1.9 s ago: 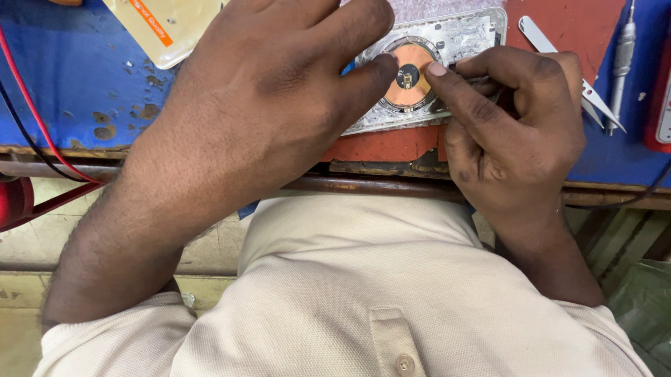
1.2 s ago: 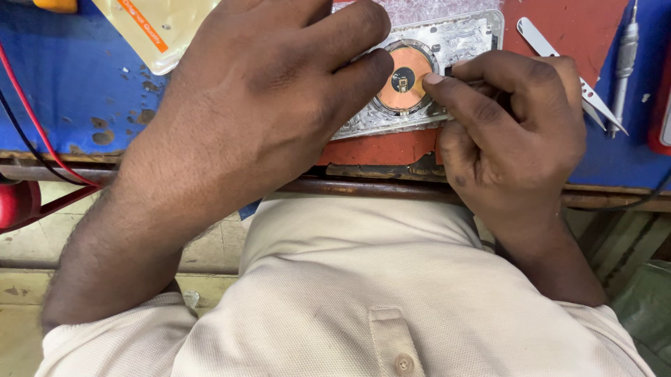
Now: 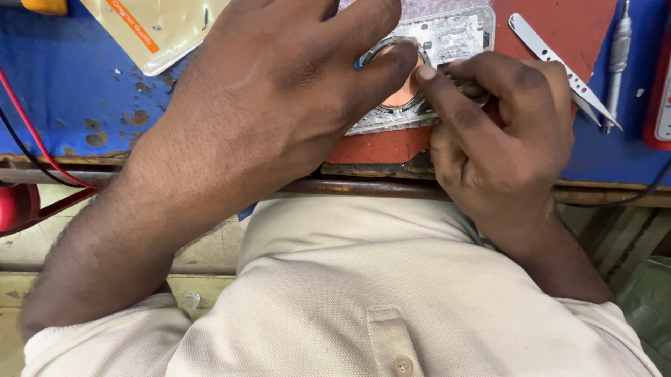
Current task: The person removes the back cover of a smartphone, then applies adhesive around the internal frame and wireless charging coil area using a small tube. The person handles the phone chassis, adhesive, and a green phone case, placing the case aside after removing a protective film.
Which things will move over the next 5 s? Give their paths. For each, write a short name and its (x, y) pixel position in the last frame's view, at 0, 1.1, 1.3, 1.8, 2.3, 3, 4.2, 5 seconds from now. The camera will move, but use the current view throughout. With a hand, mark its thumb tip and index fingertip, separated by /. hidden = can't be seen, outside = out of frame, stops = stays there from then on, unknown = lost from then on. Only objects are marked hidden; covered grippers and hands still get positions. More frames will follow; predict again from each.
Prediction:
blue adhesive tube: (358, 63) (354, 61) (349, 64) (341, 60) (220, 133) (390, 169) (444, 147) (513, 32)
small white tube cap: hidden hidden hidden hidden (290, 199) (432, 177) (356, 169) (154, 80)
phone chassis with copper coil: (407, 84) (405, 79) (400, 81) (402, 77) (377, 86) stops
left hand: (347, 96)/(382, 57) (343, 97)/(372, 55) (348, 98)/(367, 59) (334, 97)/(362, 57) (238, 119)/(239, 68) (391, 202)/(402, 143) (372, 187)/(345, 165) (190, 99)/(176, 64)
right hand: (460, 101)/(428, 74) (470, 105)/(438, 65) (463, 110)/(432, 67) (464, 107)/(434, 70) (475, 114)/(471, 86) (396, 179)/(410, 192) (438, 141)/(446, 133) (477, 55)/(501, 21)

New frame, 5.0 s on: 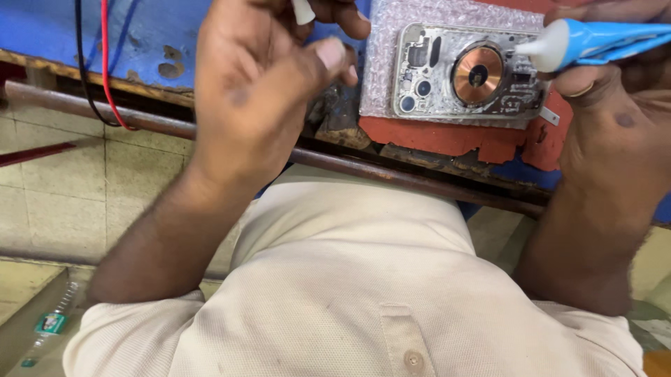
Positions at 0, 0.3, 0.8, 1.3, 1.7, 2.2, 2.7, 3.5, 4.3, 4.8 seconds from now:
blue adhesive tube: (592, 43) (498, 42) (481, 41) (469, 41) (478, 45) (468, 36) (482, 39) (502, 42) (521, 48) (534, 43)
phone chassis with copper coil: (474, 75) (474, 75) (461, 80) (455, 81) (459, 83) (453, 79) (461, 82) (470, 78) stops
left hand: (333, 39)/(328, 1) (359, 34)/(362, 35) (396, 116)/outside (400, 121)/(402, 7) (398, 121)/(405, 5) (400, 117)/outside (406, 127)/outside (405, 127)/outside (398, 126)/(396, 4) (392, 123)/(396, 6)
right hand: (557, 58)/(579, 33) (530, 45)/(528, 32) (521, 48)/(499, 39) (521, 50)/(488, 37) (530, 57)/(489, 39) (533, 67)/(492, 44) unknown

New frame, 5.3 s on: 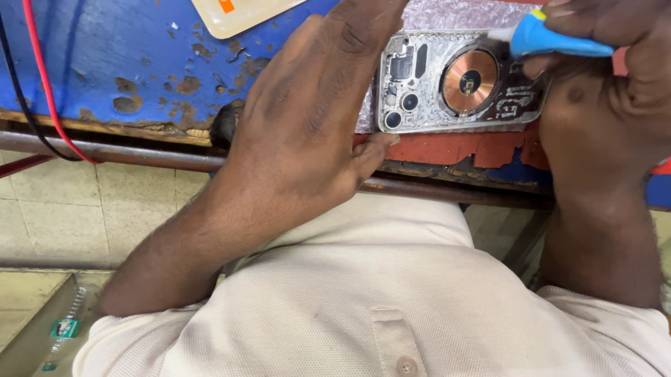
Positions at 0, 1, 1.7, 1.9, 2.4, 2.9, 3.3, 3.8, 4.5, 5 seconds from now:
blue adhesive tube: (547, 40) (574, 41) (583, 51) (590, 49) (592, 52) (601, 48) (592, 48) (600, 56) (598, 67) (593, 86)
left hand: (384, 137)/(390, 9) (386, 134)/(390, 4) (381, 135)/(387, 12) (379, 136)/(392, 6) (382, 134)/(391, 7) (383, 136)/(391, 9) (382, 137)/(387, 12) (383, 137)/(401, 14) (385, 141)/(408, 7) (385, 137)/(406, 12)
right hand: (594, 65)/(572, 46) (606, 69)/(589, 52) (611, 78)/(590, 61) (595, 71)/(579, 70) (596, 81)/(586, 85) (612, 69)/(604, 75) (604, 74)/(596, 80) (606, 86)/(601, 91) (612, 78)/(602, 83) (606, 95)/(598, 94)

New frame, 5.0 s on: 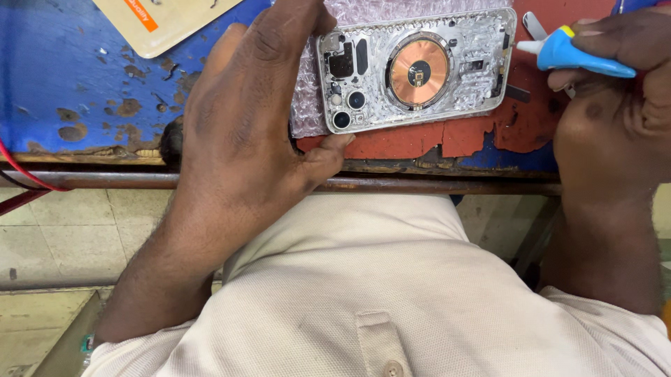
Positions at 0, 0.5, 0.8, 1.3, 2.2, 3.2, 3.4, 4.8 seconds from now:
blue adhesive tube: (571, 57) (567, 76) (562, 87) (557, 104) (549, 116) (549, 92) (550, 99) (562, 57)
right hand: (587, 65)/(576, 65) (581, 86)/(569, 84) (582, 95)/(569, 92) (592, 103)/(575, 99) (573, 108)/(559, 107) (588, 107)/(566, 101) (590, 108)/(568, 102) (593, 76)/(570, 67)

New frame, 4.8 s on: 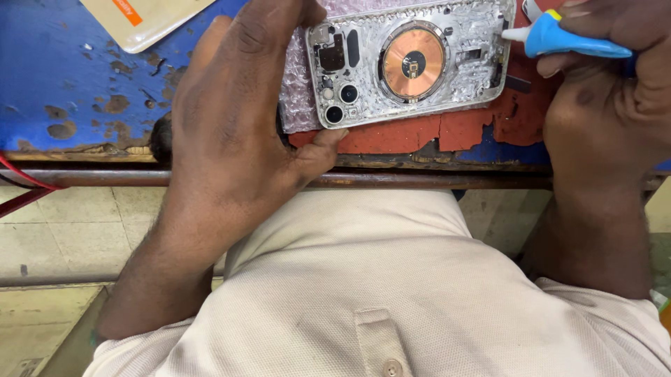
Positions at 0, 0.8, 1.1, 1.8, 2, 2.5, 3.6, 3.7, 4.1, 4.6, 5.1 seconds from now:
blue adhesive tube: (562, 40) (550, 29) (546, 44) (524, 51) (518, 54) (517, 72) (535, 88) (539, 86) (539, 102) (525, 103) (512, 105)
left hand: (329, 133)/(296, 2) (334, 136)/(294, 7) (327, 136)/(295, 5) (331, 138)/(294, 6) (329, 137)/outside (325, 135)/(291, 1) (332, 136)/(290, 19) (329, 138)/(287, 20) (333, 137)/(290, 14) (333, 137)/(292, 21) (328, 138)/(283, 26)
right hand: (595, 59)/(569, 50) (585, 51)/(563, 41) (579, 56)/(559, 46) (564, 60)/(543, 51) (563, 59)/(543, 52) (560, 64)/(542, 58) (558, 85)/(542, 78) (555, 89)/(540, 82) (554, 96)/(541, 90) (540, 93)/(527, 89) (530, 95)/(515, 91)

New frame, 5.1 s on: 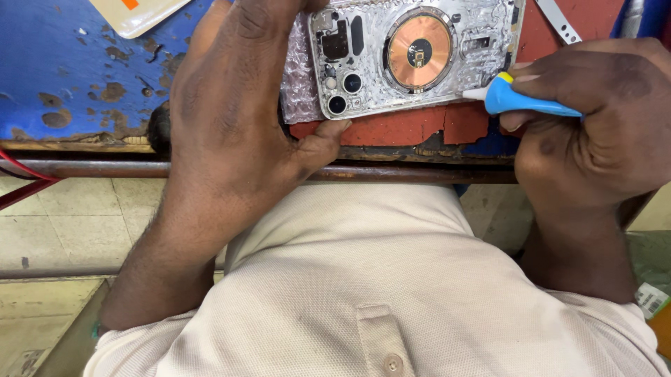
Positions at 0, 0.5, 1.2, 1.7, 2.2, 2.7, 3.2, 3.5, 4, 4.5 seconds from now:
blue adhesive tube: (520, 101) (503, 103) (470, 108) (439, 110) (413, 119) (390, 124) (358, 144) (346, 149) (338, 131) (342, 118)
phone chassis with copper coil: (414, 51) (412, 53) (407, 56) (400, 59) (391, 62) (387, 58) (371, 70) (369, 71) (368, 64) (381, 50)
left hand: (332, 130)/(293, 10) (336, 132)/outside (334, 129)/(296, 6) (333, 129)/(288, 10) (321, 130)/(274, 20) (324, 131)/(270, 26) (323, 140)/(261, 26) (315, 139)/(261, 10) (324, 144)/(259, 21) (334, 141)/(291, 15)
right hand: (538, 91)/(525, 85) (524, 93)/(510, 88) (492, 92)/(475, 92) (459, 93)/(438, 98) (432, 93)/(411, 102) (432, 113)/(395, 102) (379, 133)/(364, 128) (370, 135)/(344, 131) (366, 122)/(341, 118) (376, 105)/(342, 96)

